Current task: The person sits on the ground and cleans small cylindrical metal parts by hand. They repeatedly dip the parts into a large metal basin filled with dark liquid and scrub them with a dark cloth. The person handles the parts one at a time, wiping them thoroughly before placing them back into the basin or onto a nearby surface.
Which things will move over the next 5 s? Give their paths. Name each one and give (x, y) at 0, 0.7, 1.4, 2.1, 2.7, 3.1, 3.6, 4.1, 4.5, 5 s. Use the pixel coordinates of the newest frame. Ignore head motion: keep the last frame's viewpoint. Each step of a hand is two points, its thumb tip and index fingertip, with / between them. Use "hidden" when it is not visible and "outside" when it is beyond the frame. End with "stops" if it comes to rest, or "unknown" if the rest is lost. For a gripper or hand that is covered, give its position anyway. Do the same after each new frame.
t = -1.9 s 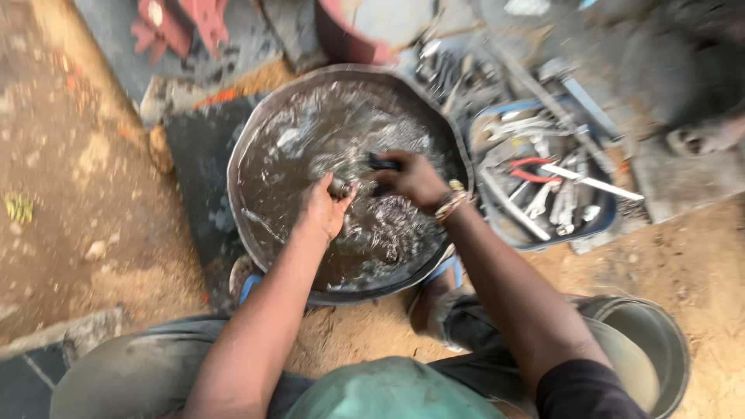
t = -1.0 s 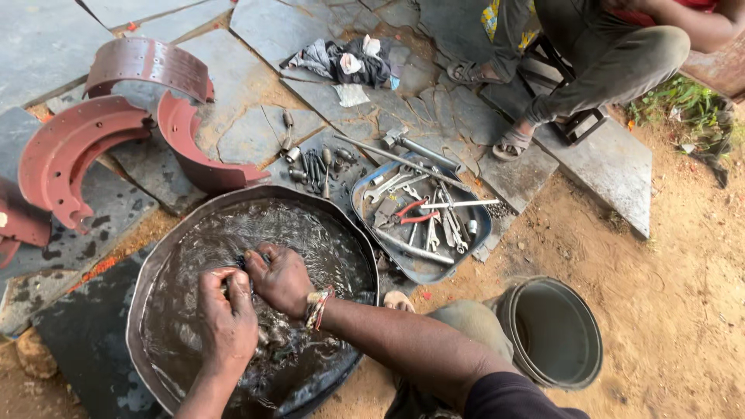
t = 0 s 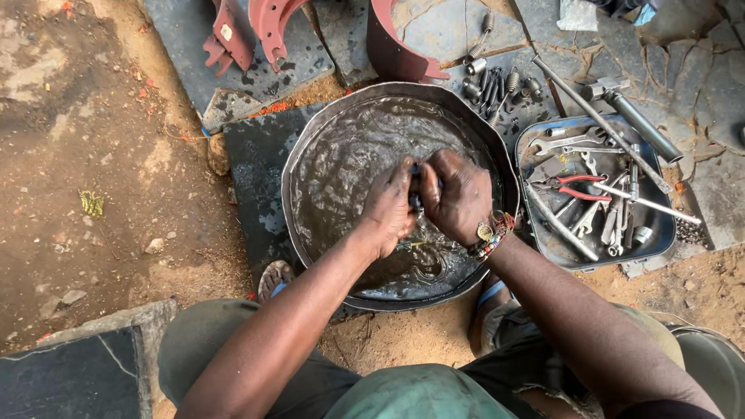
dark cloth: (417, 186) (422, 198) (422, 191) (456, 160) (433, 178) (449, 174) (450, 168) (457, 153) (462, 144) (458, 144)
cylindrical metal roller: hidden hidden hidden (413, 179) (425, 185) (432, 190) (418, 174) (427, 168) (397, 153) (430, 181)
left hand: (407, 160)/(422, 176) (418, 168)/(429, 187) (415, 160)/(426, 181) (403, 159)/(418, 196) (422, 163)/(430, 172) (434, 204)/(436, 180) (433, 191)/(428, 164) (419, 162)/(423, 171) (402, 149)/(401, 145) (438, 182)/(424, 174)
right hand: (425, 166)/(431, 169) (428, 164)/(437, 172) (430, 160)/(440, 169) (466, 124)/(467, 148) (437, 149)/(440, 163) (449, 148)/(442, 158) (447, 148)/(450, 156) (459, 136)/(460, 143) (476, 126)/(466, 136) (441, 158)/(429, 174)

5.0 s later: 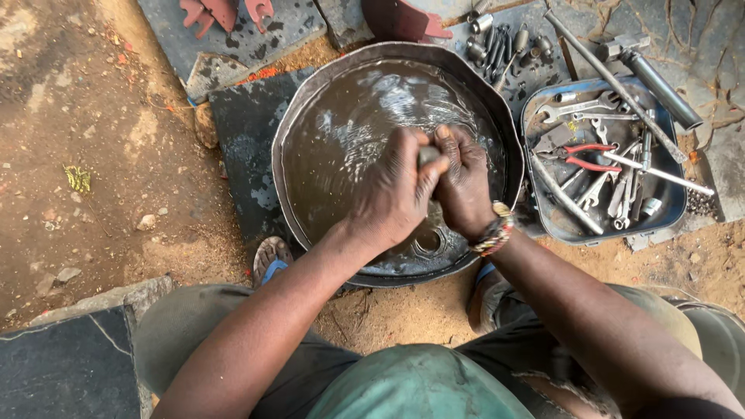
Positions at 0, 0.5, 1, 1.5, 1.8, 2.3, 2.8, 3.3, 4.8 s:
dark cloth: (458, 115) (453, 115) (416, 139) (426, 160) (444, 144) (426, 170) (439, 208) (425, 180) (432, 188)
cylindrical metal roller: (427, 156) (400, 142) (405, 153) (419, 154) (428, 154) hidden hidden hidden hidden
left hand: (436, 156)/(421, 148) (388, 113)/(401, 123) (390, 123)/(408, 140) (407, 145)/(429, 160) (438, 159)/(429, 147) (420, 139)/(421, 159) (431, 179)/(416, 177) (415, 145)/(413, 156) (427, 159)/(423, 172)
right hand: (440, 131)/(427, 149) (458, 113)/(458, 96) (428, 142)/(425, 126) (415, 161)/(425, 156) (452, 122)/(447, 147) (437, 137)/(438, 144) (427, 157)/(417, 166) (432, 129)/(428, 147) (445, 135)/(447, 155)

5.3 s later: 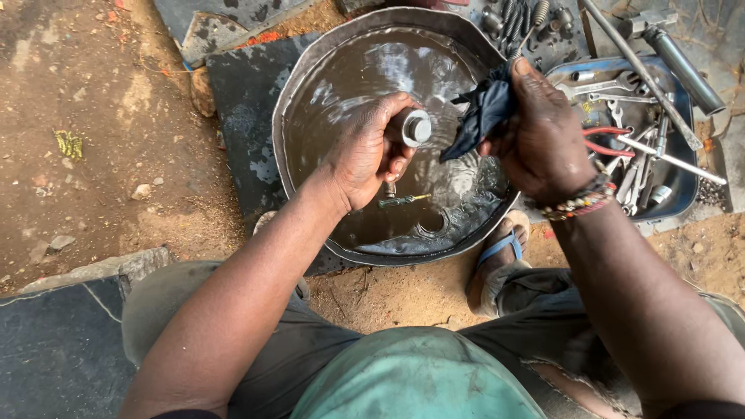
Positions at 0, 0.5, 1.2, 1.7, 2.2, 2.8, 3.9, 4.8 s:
dark cloth: (482, 112) (434, 147) (443, 144) (474, 93) (473, 105) (426, 148) (412, 116) (446, 133)
cylindrical metal roller: (413, 127) (417, 153) (431, 157) (442, 161) (417, 123) (364, 122) (377, 137) (378, 128)
left hand: (403, 97)/(415, 126) (410, 110)/(433, 134) (425, 101)/(439, 129) (431, 125)/(442, 151) (406, 93)/(415, 114) (374, 121)/(373, 111) (394, 145)/(390, 129) (392, 120)/(387, 128)
right hand: (518, 64)/(497, 81) (427, 157)/(438, 136) (463, 91)/(467, 116) (454, 85)/(469, 104) (488, 60)/(489, 93) (433, 140)/(436, 132) (407, 87)/(398, 85) (432, 138)/(436, 127)

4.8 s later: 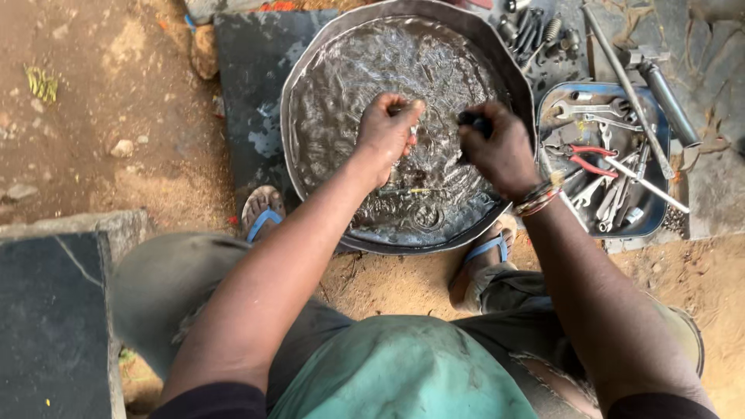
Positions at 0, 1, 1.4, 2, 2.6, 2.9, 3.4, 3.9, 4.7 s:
dark cloth: (473, 128) hidden hidden hidden (491, 146) (491, 146) (491, 146) (491, 146) (426, 134)
cylindrical metal roller: (403, 113) (415, 122) (428, 121) (468, 57) (584, 43) (566, 54) (566, 49) (573, 45) (573, 45)
left hand: (420, 107)/(413, 114) (426, 125)/(416, 123) (431, 131)/(416, 123) (403, 98)/(384, 102) (362, 129)/(357, 135) (358, 140)/(355, 145) (362, 138)/(356, 143) (377, 129)/(369, 130) (386, 170)/(365, 146)
right hand: (461, 131)/(464, 121) (440, 178)/(446, 135) (421, 154)/(430, 108) (457, 72)/(461, 75) (571, 55)/(584, 56) (552, 64)/(570, 64) (551, 63)/(575, 58) (486, 126)/(484, 128) (426, 150)/(410, 132)

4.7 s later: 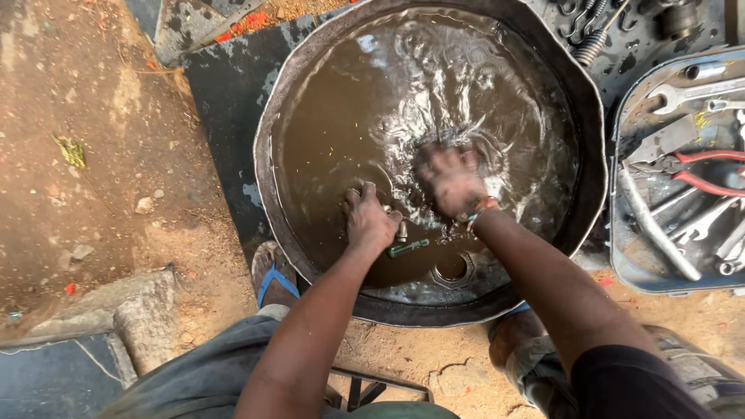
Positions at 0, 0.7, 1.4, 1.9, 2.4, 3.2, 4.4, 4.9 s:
dark cloth: (433, 186) (373, 262) (459, 274) (443, 307) (620, 377) (482, 391) outside (448, 359)
cylindrical metal roller: hidden hidden hidden hidden (433, 319) (447, 328) (411, 272) (408, 312)
cylindrical metal roller: hidden hidden hidden hidden (372, 351) hidden (374, 320) hidden
left hand: (394, 216)/(368, 186) (380, 187)/(385, 182) (451, 298)/(446, 276) (445, 272)/(441, 257) (397, 292)/(434, 256) (451, 324)/(450, 281) (395, 231)/(399, 241) (446, 292)/(440, 285)
right hand: (443, 185)/(424, 159) (396, 220)/(393, 180) (482, 206)/(466, 225) (473, 199)/(452, 228) (652, 198)/(592, 190) (489, 217)/(461, 222) (481, 350)/(503, 264) (478, 240)/(469, 241)

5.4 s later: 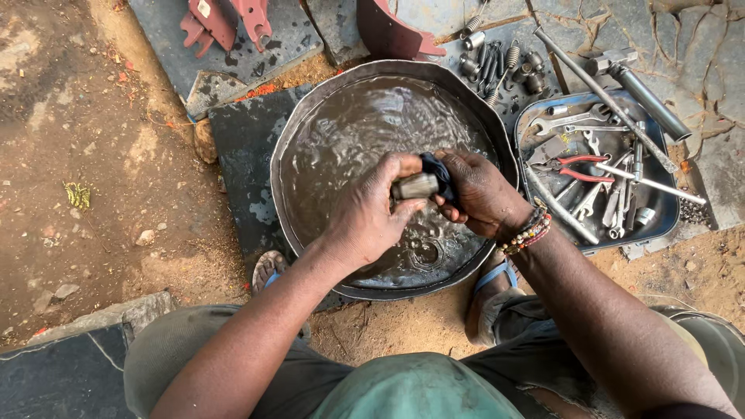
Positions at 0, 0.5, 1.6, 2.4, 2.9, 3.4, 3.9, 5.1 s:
dark cloth: (439, 177) (449, 154) (433, 186) (435, 166) (420, 192) (452, 167) (421, 183) (432, 192)
cylindrical metal roller: (416, 186) (392, 164) (400, 196) (424, 188) (421, 191) (418, 194) (410, 202) (412, 191)
left hand: (422, 206)/(417, 165) (402, 176)/(397, 158) (419, 193)/(412, 194) (427, 202)/(412, 183) (396, 182)/(412, 192) (418, 197)/(410, 184) (423, 208)/(414, 194) (424, 206)/(418, 183)
right hand: (441, 153)/(427, 172) (462, 134)/(443, 137) (433, 183)/(428, 183) (441, 151)/(435, 171) (422, 177)/(427, 185) (463, 142)/(443, 153) (433, 171)/(421, 187) (436, 163)/(429, 180)

